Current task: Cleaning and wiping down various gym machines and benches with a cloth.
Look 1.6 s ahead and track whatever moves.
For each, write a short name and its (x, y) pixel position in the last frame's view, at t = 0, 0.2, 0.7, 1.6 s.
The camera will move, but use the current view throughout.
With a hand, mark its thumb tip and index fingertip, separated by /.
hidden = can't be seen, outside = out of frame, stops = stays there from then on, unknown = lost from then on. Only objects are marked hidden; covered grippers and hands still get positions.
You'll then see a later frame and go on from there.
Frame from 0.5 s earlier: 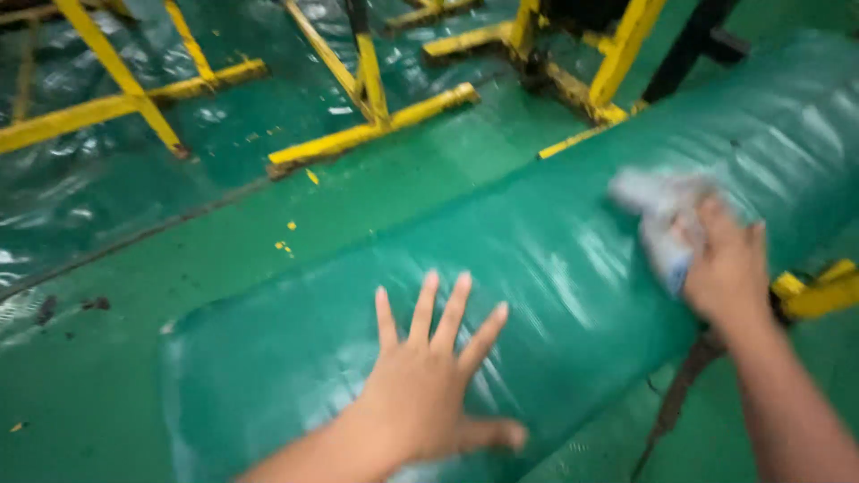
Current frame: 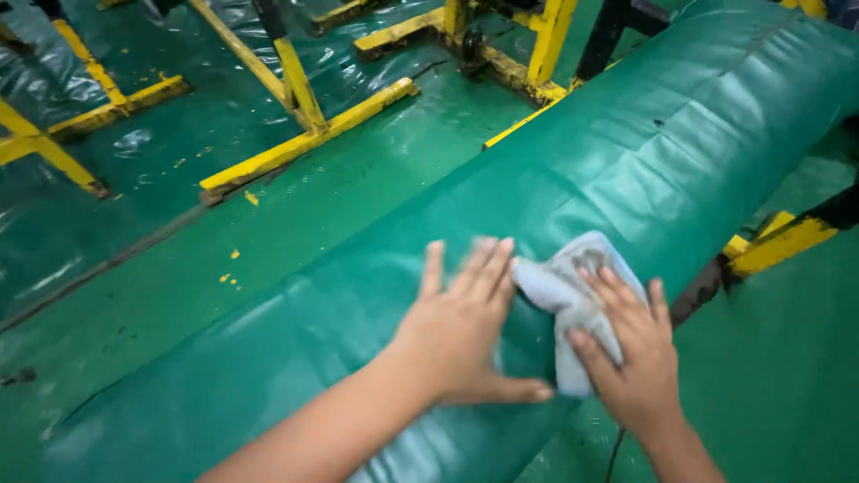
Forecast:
light blue-gray cloth: (577, 302) (622, 251) (634, 229) (622, 202)
left hand: (541, 401)/(506, 260) (587, 373)/(542, 238) (594, 351)/(554, 230) (606, 321)/(575, 191)
right hand: (574, 329)/(587, 280) (619, 265)/(635, 227) (626, 236)/(651, 203) (600, 220)/(632, 185)

